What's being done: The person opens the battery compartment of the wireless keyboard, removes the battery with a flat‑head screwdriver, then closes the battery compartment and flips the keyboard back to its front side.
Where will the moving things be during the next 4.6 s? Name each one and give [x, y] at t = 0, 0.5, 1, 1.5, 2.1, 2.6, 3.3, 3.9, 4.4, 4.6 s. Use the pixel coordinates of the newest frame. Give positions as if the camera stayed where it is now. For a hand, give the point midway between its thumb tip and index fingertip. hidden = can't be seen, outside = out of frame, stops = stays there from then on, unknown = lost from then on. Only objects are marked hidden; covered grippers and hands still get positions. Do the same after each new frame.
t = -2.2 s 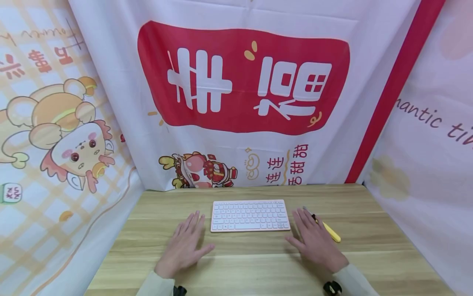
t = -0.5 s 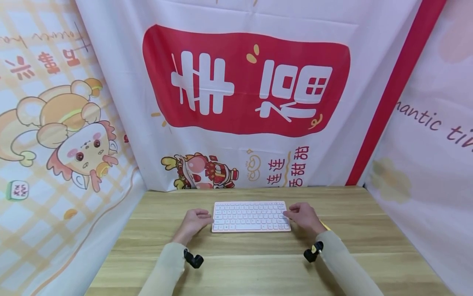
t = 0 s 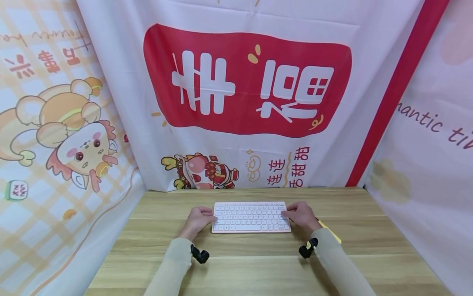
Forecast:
pink wireless keyboard: [251, 217] [251, 217] [251, 217] [250, 216] [249, 215] [247, 211] [244, 189] [231, 203] [237, 207] [245, 209]
left hand: [211, 214] [216, 216] [217, 216] [252, 218] [262, 217] [256, 209] [243, 183] [217, 194] [209, 197] [207, 201]
right hand: [281, 212] [279, 212] [279, 210] [279, 208] [278, 206] [281, 197] [268, 213] [255, 222] [267, 214] [274, 213]

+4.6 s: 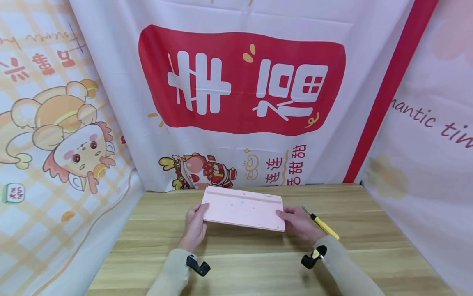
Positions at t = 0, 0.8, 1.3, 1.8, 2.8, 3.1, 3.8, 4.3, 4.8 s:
pink wireless keyboard: [243, 208] [246, 224] stops
left hand: [205, 201] [209, 224] [209, 228] [208, 226] [208, 218] stops
right hand: [272, 211] [277, 220] [276, 225] [278, 223] [265, 213] stops

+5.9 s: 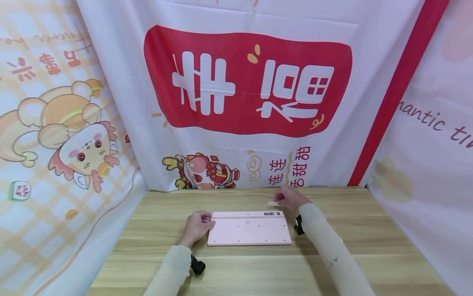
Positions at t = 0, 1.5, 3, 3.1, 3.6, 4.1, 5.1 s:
yellow-handled screwdriver: [327, 229] [327, 229] [324, 226] [324, 226] [323, 223] [323, 217] [293, 206]
right hand: [273, 203] [305, 205] [318, 230] [318, 230] [319, 227] [316, 219] [288, 208]

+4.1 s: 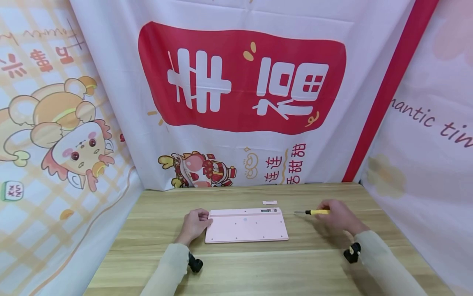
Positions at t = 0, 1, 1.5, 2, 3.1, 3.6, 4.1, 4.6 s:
yellow-handled screwdriver: [319, 212] [290, 202] [283, 199] [276, 202] [291, 205] [293, 207] [312, 203] [322, 209]
right hand: [312, 215] [284, 205] [281, 204] [272, 203] [286, 205] [288, 206] [303, 204] [313, 210]

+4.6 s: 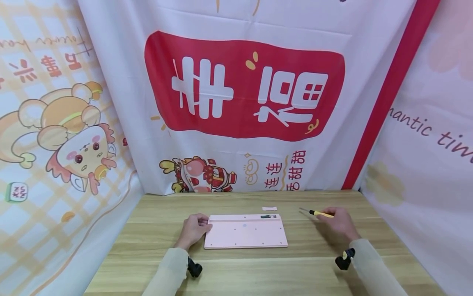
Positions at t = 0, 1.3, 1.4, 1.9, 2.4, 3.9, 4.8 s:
yellow-handled screwdriver: [321, 215] [316, 220] [318, 225] stops
green battery: [266, 216] [266, 216] [266, 216] [266, 216] [267, 216] [271, 210] [272, 203]
right hand: [313, 216] [309, 222] [306, 219] [278, 216] [267, 218] [269, 213] [271, 204]

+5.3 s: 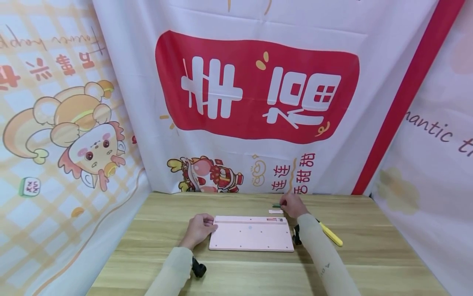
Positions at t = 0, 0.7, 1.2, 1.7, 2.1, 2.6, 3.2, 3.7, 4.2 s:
right hand: [277, 206] [277, 209] [272, 213] [272, 212] [272, 214] [273, 212] [272, 214] stops

